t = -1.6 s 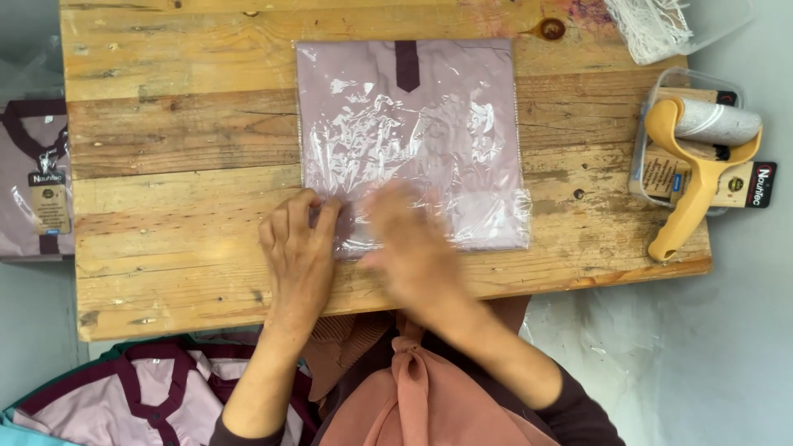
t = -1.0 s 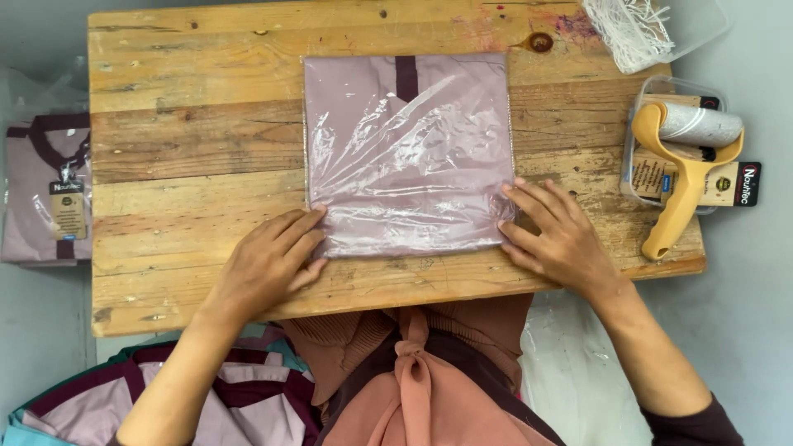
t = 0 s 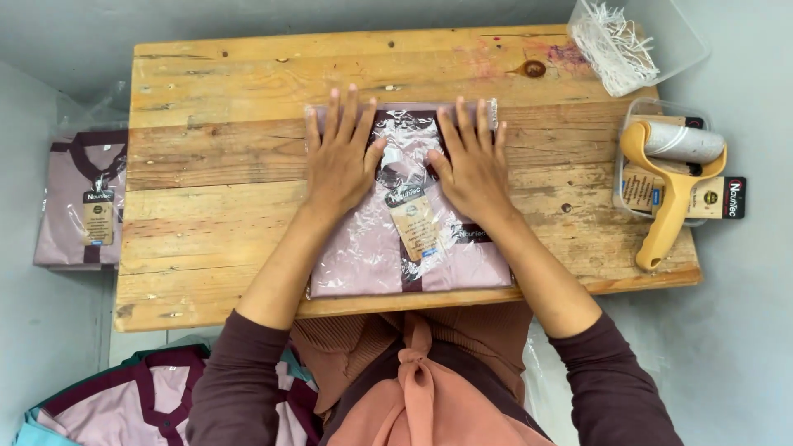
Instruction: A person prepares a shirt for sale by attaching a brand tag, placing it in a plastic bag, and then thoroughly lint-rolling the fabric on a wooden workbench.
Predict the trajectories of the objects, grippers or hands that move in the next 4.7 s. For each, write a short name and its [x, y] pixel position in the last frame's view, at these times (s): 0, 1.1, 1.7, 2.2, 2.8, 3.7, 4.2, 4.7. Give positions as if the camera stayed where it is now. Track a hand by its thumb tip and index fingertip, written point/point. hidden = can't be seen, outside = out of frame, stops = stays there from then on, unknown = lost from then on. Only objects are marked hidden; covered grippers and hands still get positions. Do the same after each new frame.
folded pink shirt in plastic bag: [408, 201] [379, 204] [41, 225] [90, 208] stops
loose pink shirt with maroon trim: [136, 406] [136, 406] [136, 406] [136, 406] outside outside [348, 231] [394, 199]
left hand: [385, 137]/[373, 101] [288, 274]/[281, 279] [11, 281]/outside [76, 269]/[57, 264] [143, 404]/[127, 394] outside unknown
right hand: [431, 148]/[441, 112] [458, 120]/[471, 116] [118, 128]/[95, 135] [91, 135]/[79, 138] [188, 399]/[203, 374] outside [607, 262]/[580, 237] unknown

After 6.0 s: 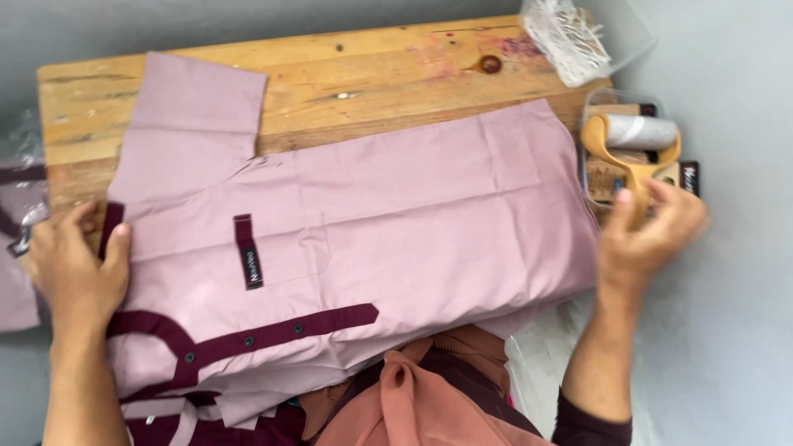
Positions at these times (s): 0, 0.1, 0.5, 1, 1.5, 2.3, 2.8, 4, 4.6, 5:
loose pink shirt with maroon trim: [359, 254] [356, 251] [292, 284] [255, 289] [278, 271] [262, 273] [261, 266] [298, 253] [313, 251] [318, 262]
yellow lint roller: [634, 161] [638, 162] [398, 186] [190, 171] [218, 161] [219, 147] [222, 122] [231, 98] [94, 260] [375, 229]
left hand: [122, 229]/[94, 205] [114, 222]/[95, 203] [75, 270]/[61, 252] [91, 274]/[105, 234] [82, 174]/[89, 185] [91, 208]/[96, 188] [61, 195]/[65, 182] [125, 177]/[107, 186] outside/[1, 212] [132, 227]/[100, 225]
right hand: [616, 190]/[628, 187] [620, 196]/[657, 204] [431, 219]/[425, 184] [201, 177]/[174, 163] [224, 166]/[204, 152] [224, 148]/[201, 133] [229, 119]/[203, 107] [248, 105]/[219, 86] [122, 264]/[96, 251] [402, 244]/[367, 225]

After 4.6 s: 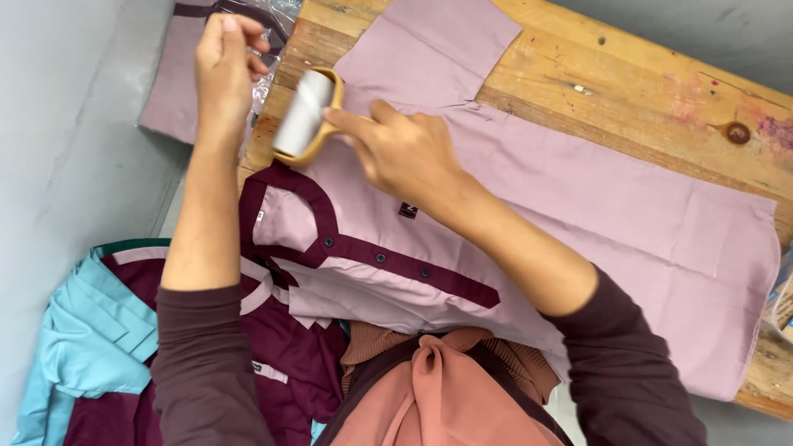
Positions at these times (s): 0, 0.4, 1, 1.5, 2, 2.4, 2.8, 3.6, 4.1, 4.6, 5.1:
yellow lint roller: [316, 119] [549, 224] [590, 249] [472, 117] [551, 178] [760, 256] [499, 213] [541, 206] [545, 247] [551, 238] [535, 154]
left hand: [234, 23]/[263, 35] [338, 105]/[316, 89] [349, 47]/[332, 56] [351, 47]/[331, 60] [344, 49]/[328, 57] [328, 38]/[314, 42] [326, 35]/[311, 41] [323, 40]/[307, 42] [325, 47]/[322, 52] [330, 45]/[319, 49] [323, 43]/[314, 44]
right hand: [348, 136]/[336, 114] [593, 256]/[569, 221] [632, 274]/[610, 247] [513, 130]/[495, 114] [604, 203]/[578, 180] outside/[781, 251] [546, 231]/[527, 209] [580, 226]/[561, 203] [590, 274]/[563, 244] [597, 266]/[571, 237] [574, 172]/[560, 151]

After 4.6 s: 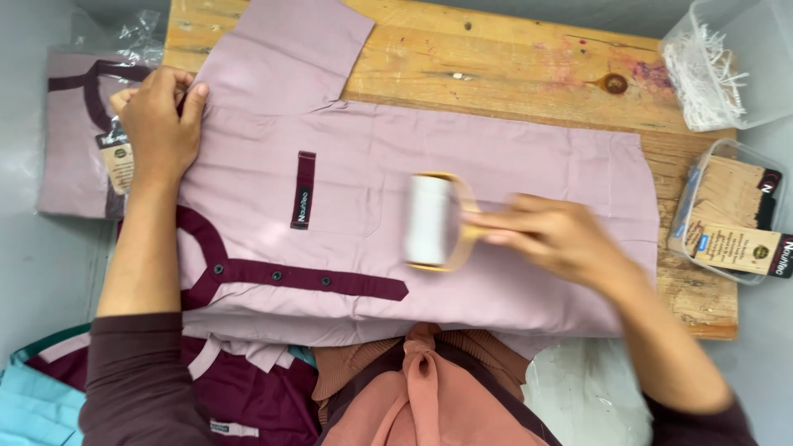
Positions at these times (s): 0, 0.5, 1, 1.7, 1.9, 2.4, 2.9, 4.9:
loose pink shirt with maroon trim: [403, 221] [398, 219] [390, 214] [379, 215] [380, 214] [381, 211] [383, 208] [407, 206]
yellow lint roller: [450, 224] [415, 147] [673, 178] [674, 229] [591, 220] [636, 328] [624, 214] [774, 223]
left hand: [201, 85]/[191, 91] [196, 83]/[187, 87] [189, 84]/[181, 91] [179, 78]/[174, 83] unknown
right hand: [496, 241]/[468, 218] [454, 156]/[438, 139] [702, 179]/[687, 167] [724, 270]/[701, 234] [608, 266]/[608, 228] [669, 381]/[657, 336] [649, 266]/[646, 229] [676, 180]/[667, 150]

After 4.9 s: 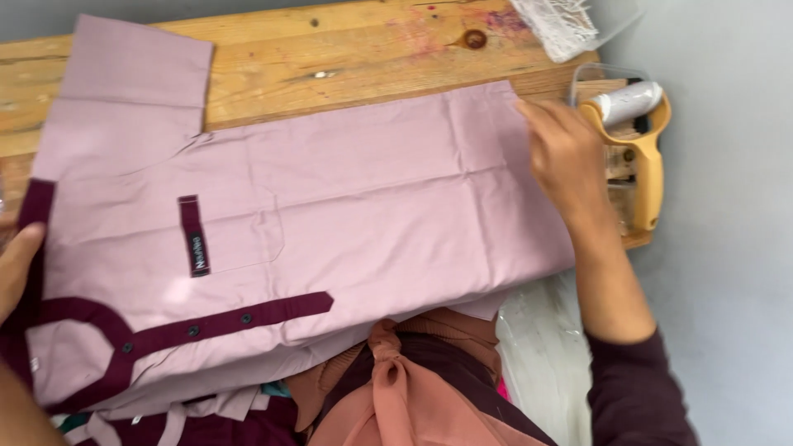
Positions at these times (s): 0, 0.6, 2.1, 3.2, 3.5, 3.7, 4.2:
loose pink shirt with maroon trim: [310, 223] [294, 192] [319, 182] [309, 187] [298, 193] [302, 193] [307, 183]
yellow lint roller: [634, 136] [634, 136] [167, 251] [328, 240] [298, 198] [17, 206] outside
right hand: [542, 123]/[526, 98] outside [218, 247]/[210, 232] [366, 243]/[347, 216] [335, 204]/[313, 167] [71, 192]/[68, 183] [16, 185]/[13, 179]

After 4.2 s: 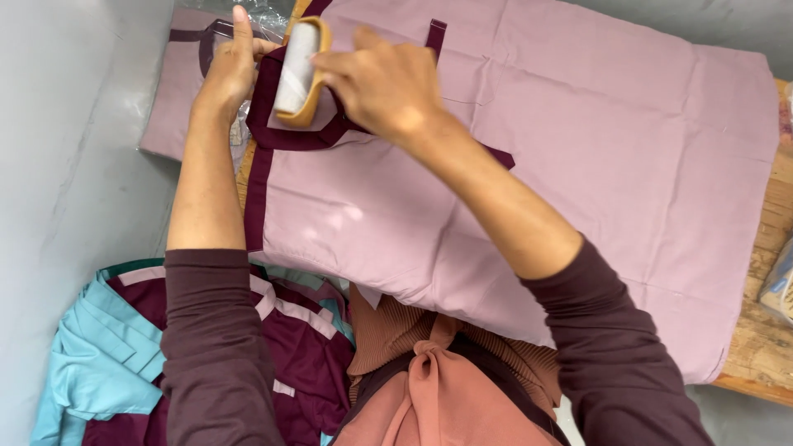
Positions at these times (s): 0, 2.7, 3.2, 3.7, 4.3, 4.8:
loose pink shirt with maroon trim: [508, 173] hidden hidden [460, 158] [516, 178] [517, 181]
yellow lint roller: [307, 72] [594, 251] [607, 201] [717, 350] [290, 167] [710, 336]
right hand: [326, 69]/[319, 62] [640, 277]/[625, 256] [665, 235]/[647, 208] [777, 396]/[747, 354] [327, 184]/[307, 171] [762, 365]/[732, 332]

